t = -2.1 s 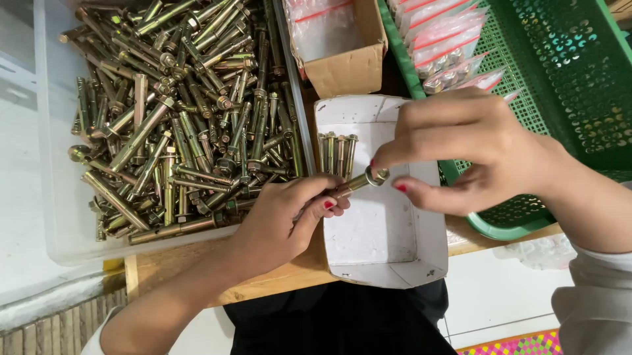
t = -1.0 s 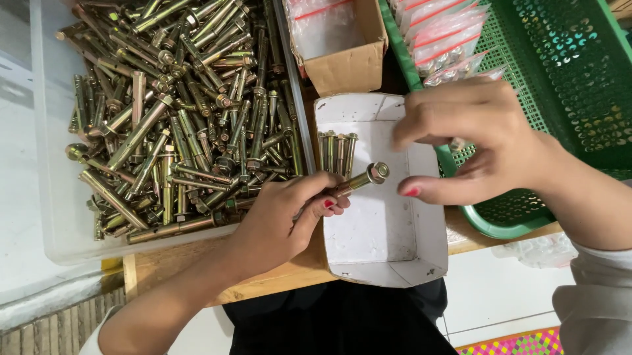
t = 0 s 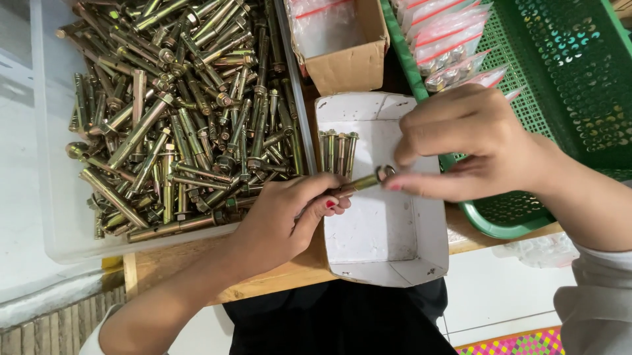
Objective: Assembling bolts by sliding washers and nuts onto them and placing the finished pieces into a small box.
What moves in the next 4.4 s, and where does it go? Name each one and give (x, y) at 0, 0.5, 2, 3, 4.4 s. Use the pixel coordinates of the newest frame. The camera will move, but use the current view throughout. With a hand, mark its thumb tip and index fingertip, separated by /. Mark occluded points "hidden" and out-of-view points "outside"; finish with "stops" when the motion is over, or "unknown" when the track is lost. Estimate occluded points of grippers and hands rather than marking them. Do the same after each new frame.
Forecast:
brass anchor bolt with flange nut: (358, 184) (357, 183) (356, 181) (359, 186) (368, 165)
left hand: (332, 200)/(343, 191) (331, 202)/(342, 189) (332, 203)/(339, 183) (332, 212)/(340, 199) (357, 217)/(363, 188)
right hand: (386, 181)/(412, 172) (397, 178)/(387, 159) (378, 160)/(388, 156) (367, 193)/(393, 168) (370, 143)/(362, 131)

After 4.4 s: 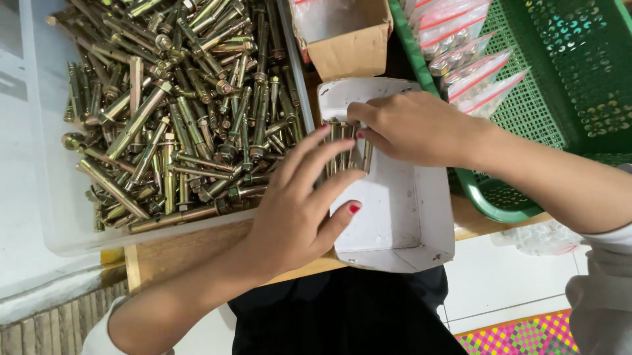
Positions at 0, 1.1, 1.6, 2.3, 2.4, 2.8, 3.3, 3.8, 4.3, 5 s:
brass anchor bolt with flange nut: (367, 152) (358, 126) stops
slim brass anchor bolt: hidden hidden hidden hidden hidden hidden hidden hidden (251, 107) (333, 161)
left hand: (358, 202)/(363, 173) (396, 272)/(384, 260) (396, 269)/(380, 261) (392, 268)/(379, 261) (388, 274)/(379, 261) (227, 145)/(249, 137) (145, 113)/(167, 90) (145, 78)/(127, 39) (201, 106)/(205, 48) (320, 169)/(334, 156)
right hand: (368, 131)/(360, 119) (359, 185)/(349, 185) (360, 174)/(352, 178) (366, 174)/(337, 177) (368, 187)/(340, 177) (348, 139)/(322, 140) (217, 173)/(181, 143) (211, 153)/(208, 150) (257, 117)/(233, 99) (354, 148)/(366, 171)

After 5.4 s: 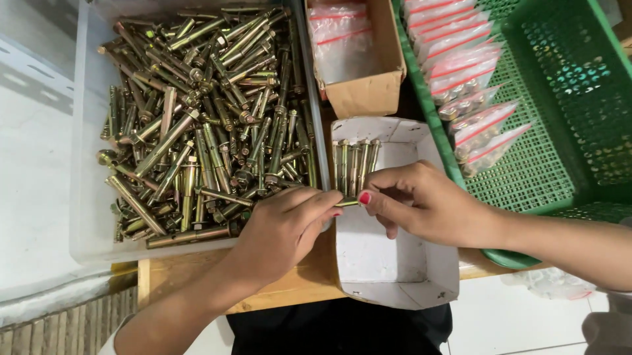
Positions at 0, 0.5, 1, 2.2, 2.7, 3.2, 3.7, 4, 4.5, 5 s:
slim brass anchor bolt: (345, 202) (344, 205) (343, 205) (343, 207) (345, 228) (340, 219) (334, 215) (331, 205) (346, 223) (342, 218)
small hex nut: (363, 198) (365, 204) (364, 203) (364, 206) (367, 229) (363, 218) (370, 211) (381, 220) (397, 236) (413, 251)
small flat washer: (358, 199) (360, 204) (359, 204) (359, 206) (360, 228) (355, 218) (349, 211) (347, 202) (361, 222) (374, 214)
short brass spacer sleeve: (351, 202) (350, 205) (349, 205) (349, 207) (350, 228) (345, 219) (339, 214) (336, 204) (351, 221) (347, 217)
left hand: (333, 206)/(348, 196) (333, 208)/(343, 202) (331, 217)/(337, 200) (331, 220)/(336, 202) (330, 232)/(335, 239) (326, 226)/(338, 225) (322, 222)/(327, 234) (319, 216)/(329, 207) (334, 231)/(342, 217) (327, 228)/(338, 214)
right hand: (367, 197)/(378, 220) (373, 197)/(377, 216) (382, 222)/(361, 194) (378, 219)/(366, 203) (377, 229)/(390, 241) (366, 226)/(365, 215) (378, 210)/(381, 210) (397, 241)/(391, 246) (386, 229)/(362, 210) (383, 224)/(378, 214)

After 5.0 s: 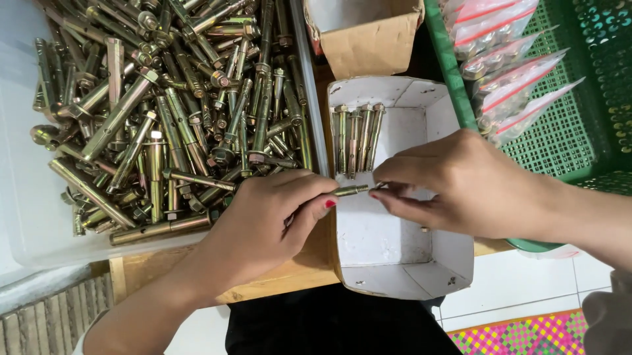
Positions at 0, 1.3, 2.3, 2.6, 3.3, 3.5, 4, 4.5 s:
slim brass anchor bolt: (341, 192) (342, 196) (344, 202) (340, 201) (334, 206) (336, 203) (336, 176) (354, 200)
small flat washer: (379, 186) (408, 225) stops
short brass spacer sleeve: (347, 191) (354, 195) (356, 203) (356, 205) (398, 226) stops
slotted brass expansion sleeve: hidden (332, 197) (329, 202) (328, 203) (318, 207) (320, 203) (327, 179) (359, 202)
left hand: (322, 204)/(335, 187) (331, 207)/(337, 193) (331, 211)/(343, 193) (331, 213)/(337, 196) (338, 220)/(348, 175) (339, 223)/(346, 175) (312, 192)/(322, 171) (334, 213)/(328, 203)
right hand: (388, 197)/(383, 185) (439, 209)/(438, 216) (399, 202)/(382, 175) (365, 206)/(381, 198) (389, 220)/(375, 196) (379, 210)/(376, 204) (384, 178)/(375, 175) (388, 214)/(389, 211)

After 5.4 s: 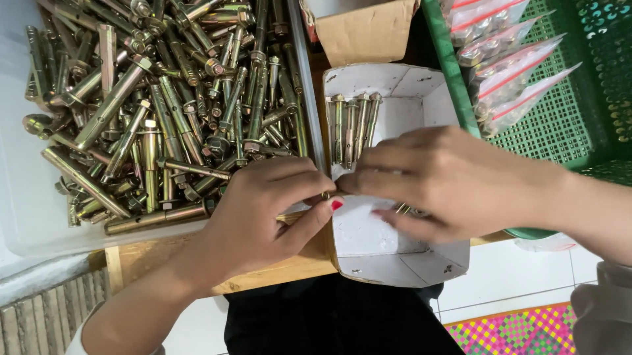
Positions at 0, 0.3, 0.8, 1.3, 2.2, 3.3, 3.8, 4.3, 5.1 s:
slim brass anchor bolt: (336, 192) (355, 203) (338, 244) (341, 234) (344, 225) stops
greenish brass sleeve anchor bolt: hidden hidden hidden hidden hidden (247, 147) (325, 157) (338, 179) (333, 174)
left hand: (332, 204)/(330, 195) (337, 215)/(339, 185) (221, 144)/(244, 127) (260, 162)/(251, 128) (238, 158)/(223, 123) (244, 178)/(180, 108) (307, 174)/(312, 158) (314, 192)/(317, 177) (311, 187)/(316, 172)
right hand: (387, 205)/(355, 184) (385, 192)/(367, 185) (374, 231)/(344, 227) (364, 222)/(356, 208) (366, 222)/(358, 212) (267, 148)/(265, 121) (376, 146)/(367, 142) (390, 176)/(393, 186) (388, 180)/(375, 176)

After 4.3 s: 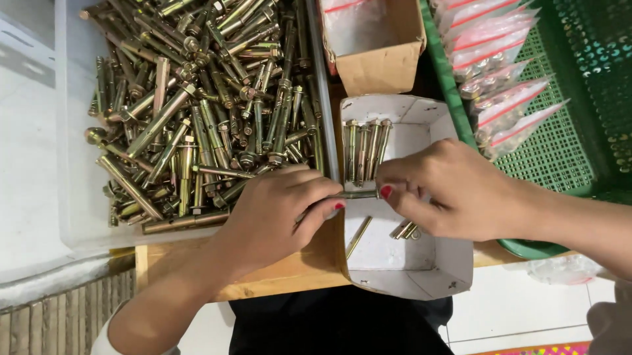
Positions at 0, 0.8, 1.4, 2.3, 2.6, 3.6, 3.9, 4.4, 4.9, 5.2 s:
greenish brass sleeve anchor bolt: (354, 194) (349, 190) (350, 194) (350, 195) (349, 193) (349, 195) (349, 196) (350, 197) (351, 198) (343, 203)
left hand: (332, 205)/(335, 192) (330, 201)/(334, 188) (329, 202)/(333, 193) (329, 205)/(335, 192) (327, 203)/(333, 192) (326, 204)/(332, 193) (326, 205)/(332, 194) (329, 206)/(335, 194) (328, 206)/(333, 196) (339, 219)/(344, 197)
right hand: (400, 194)/(403, 204) (399, 198)/(387, 194) (394, 193)/(383, 189) (400, 213)/(372, 179) (393, 201)/(382, 194) (398, 222)/(380, 177) (397, 214)/(383, 186) (394, 217)/(379, 184) (400, 213)/(389, 194) (386, 208)/(391, 201)

